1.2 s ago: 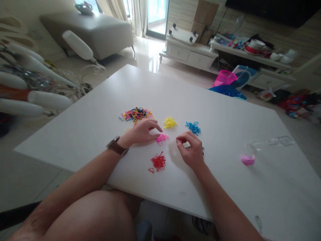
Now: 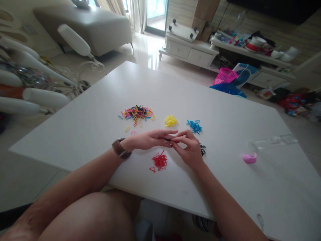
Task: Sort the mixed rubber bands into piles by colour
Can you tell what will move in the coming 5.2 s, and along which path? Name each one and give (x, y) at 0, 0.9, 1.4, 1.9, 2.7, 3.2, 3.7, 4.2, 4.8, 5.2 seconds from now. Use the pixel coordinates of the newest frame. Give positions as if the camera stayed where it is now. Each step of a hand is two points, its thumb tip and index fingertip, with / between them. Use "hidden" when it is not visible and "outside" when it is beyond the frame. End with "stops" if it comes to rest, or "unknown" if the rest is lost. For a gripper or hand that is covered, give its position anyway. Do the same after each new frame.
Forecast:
black rubber band: (169, 140) (172, 137) (172, 137) (174, 132) (171, 137) (176, 136) (193, 143) hidden hidden hidden
left hand: (169, 144)/(181, 132) (170, 140)/(170, 139) (170, 139)/(169, 139) (166, 132)/(164, 133) (168, 137)/(167, 139) (165, 131)/(166, 130) (139, 107)/(139, 101) (129, 107)/(131, 105) (139, 120)/(141, 117) (139, 117)/(141, 115)
right hand: (173, 142)/(171, 142) (177, 139)/(175, 139) (177, 139)/(176, 140) (185, 135)/(183, 135) (175, 140)/(174, 138) (181, 137)/(180, 138) (197, 142)/(197, 144) (195, 141)/(192, 141) (192, 141)/(191, 143) (191, 140)/(190, 143)

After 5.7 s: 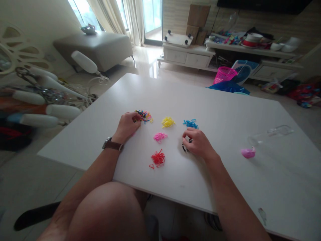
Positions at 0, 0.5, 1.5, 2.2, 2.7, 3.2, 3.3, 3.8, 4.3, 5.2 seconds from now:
black rubber band: hidden (139, 116) (146, 116) (174, 130) (174, 133) stops
left hand: (139, 122)/(142, 119) (138, 118)/(139, 115) (147, 117)/(145, 116) (173, 130)/(173, 131) (174, 133)/(174, 134) (172, 131)/(171, 131) stops
right hand: (184, 138)/(185, 141) (182, 138)/(184, 142) (180, 138)/(182, 141) (178, 133)/(176, 132) (176, 135)/(175, 135) (179, 132)/(178, 133) stops

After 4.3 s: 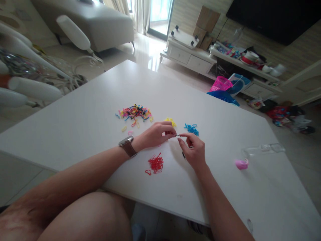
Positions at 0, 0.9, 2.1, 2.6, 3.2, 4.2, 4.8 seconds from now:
right hand: (180, 138)/(179, 136) (181, 139)/(179, 139) (181, 140)/(180, 140) (182, 139)/(180, 140) (181, 142)/(179, 145) (182, 139)/(182, 139) (188, 137)/(187, 137)

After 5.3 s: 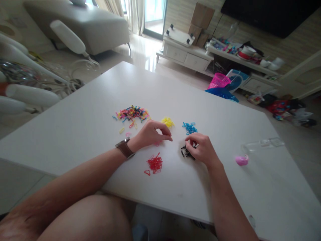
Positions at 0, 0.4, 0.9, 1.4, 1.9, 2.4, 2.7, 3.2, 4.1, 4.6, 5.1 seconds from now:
yellow rubber band: hidden (174, 140) (175, 136) (175, 136) (179, 136) (192, 132) (179, 127) (174, 126) hidden hidden hidden
yellow rubber band: (122, 131) (122, 131) (122, 131) (122, 131) (122, 131) (122, 131) (122, 131) (122, 131) (148, 133) (162, 134) (161, 134)
left hand: (173, 139)/(170, 137) (175, 142)/(171, 139) (174, 142)/(173, 134) (172, 135)/(171, 137) (169, 129)/(166, 131) (155, 116)/(152, 118) (145, 109)/(141, 110) (122, 129)/(120, 127) (145, 135)/(141, 135) (166, 141)/(161, 139) (156, 135)/(157, 137)
right hand: (187, 143)/(186, 145) (176, 143)/(174, 142) (179, 139)/(177, 142) (180, 139)/(178, 143) (184, 138)/(183, 142) (195, 130)/(194, 132) (180, 130)/(179, 131) (176, 130)/(174, 128) (165, 140)/(164, 141) (164, 139)/(163, 139) (167, 136)/(166, 140)

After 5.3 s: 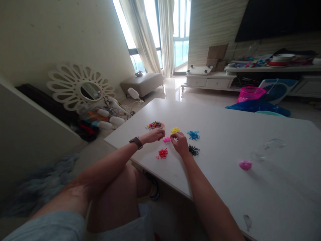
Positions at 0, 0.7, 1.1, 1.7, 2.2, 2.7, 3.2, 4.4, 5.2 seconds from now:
left hand: (162, 136)/(164, 138) (170, 137)/(169, 136) (167, 135)/(167, 136) (166, 133)/(166, 135) (167, 134)/(166, 135) (169, 137)/(169, 138) (167, 135)/(166, 136) (170, 136)/(171, 135) (170, 137)/(170, 135)

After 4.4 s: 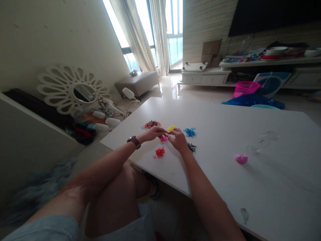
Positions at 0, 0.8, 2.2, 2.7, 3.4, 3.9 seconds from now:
right hand: (167, 135)/(167, 135) (169, 134)/(169, 136) (170, 133)/(170, 136) (168, 135)/(169, 136) (172, 132)/(172, 134) (181, 127)/(180, 129)

